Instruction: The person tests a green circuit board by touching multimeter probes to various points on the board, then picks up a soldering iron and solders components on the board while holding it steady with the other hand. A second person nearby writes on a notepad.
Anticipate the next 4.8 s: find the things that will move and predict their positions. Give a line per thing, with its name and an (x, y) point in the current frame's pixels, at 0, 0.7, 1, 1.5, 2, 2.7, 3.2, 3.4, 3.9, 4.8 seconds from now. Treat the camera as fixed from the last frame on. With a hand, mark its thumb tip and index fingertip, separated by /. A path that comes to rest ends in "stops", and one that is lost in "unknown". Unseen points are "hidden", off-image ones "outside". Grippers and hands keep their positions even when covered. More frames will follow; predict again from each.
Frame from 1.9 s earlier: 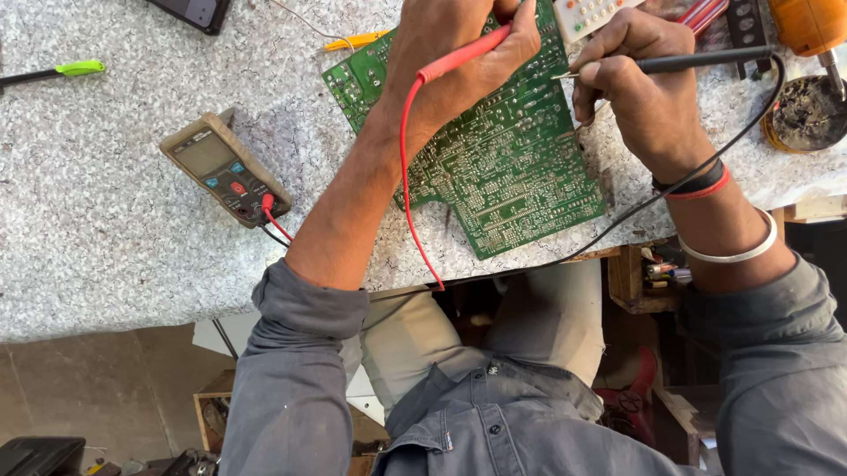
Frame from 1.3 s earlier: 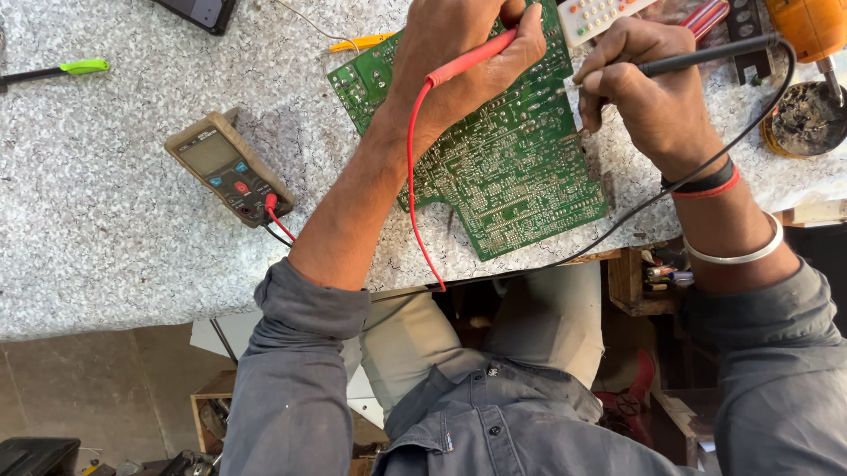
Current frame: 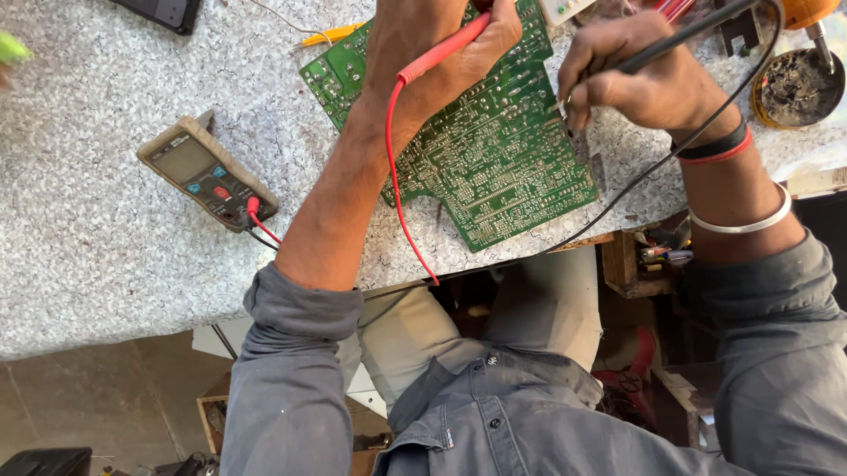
right hand: (584, 87)/(568, 94) (594, 92)/(576, 96) (596, 96)/(581, 96) (600, 97)/(584, 97) (600, 95)/(589, 103) (600, 94)/(584, 98) (595, 100)/(580, 102) stops

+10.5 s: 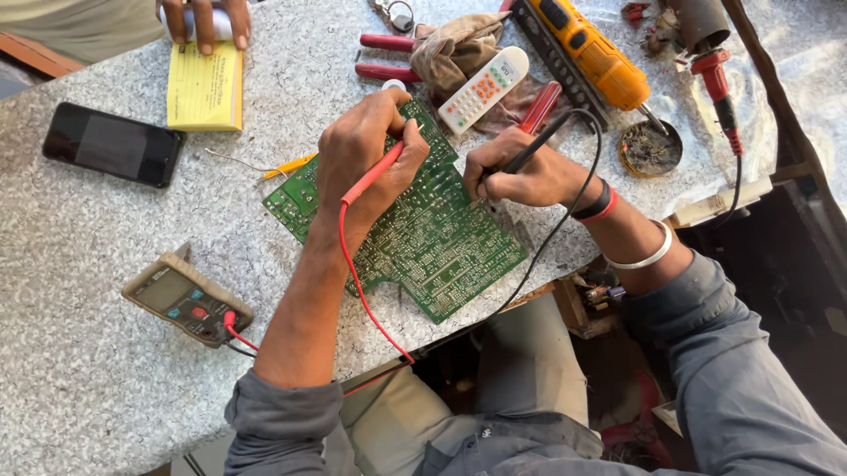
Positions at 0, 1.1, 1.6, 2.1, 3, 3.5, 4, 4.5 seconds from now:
red multimeter probe: (375, 172) (389, 163) (387, 164) stops

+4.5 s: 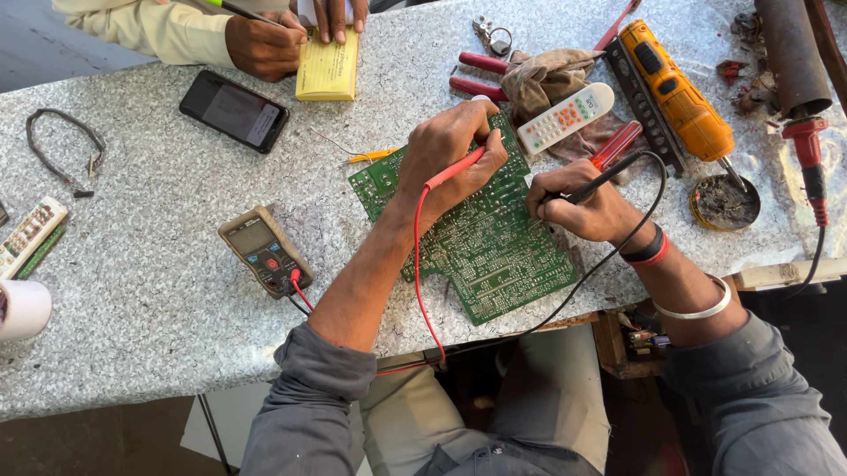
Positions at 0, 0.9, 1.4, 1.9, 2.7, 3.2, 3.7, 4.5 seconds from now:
right hand: (552, 212)/(542, 215) (533, 209)/(537, 196) (545, 195)/(549, 190) stops

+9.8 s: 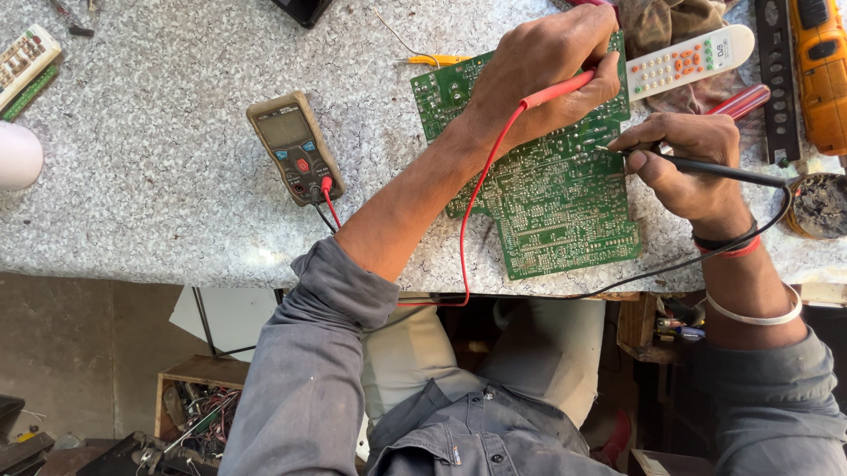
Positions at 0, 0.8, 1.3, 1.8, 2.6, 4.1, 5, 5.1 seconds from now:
red multimeter probe: (560, 90) (560, 89) (559, 89) (560, 89) (560, 90) (543, 94) (555, 89) (559, 89)

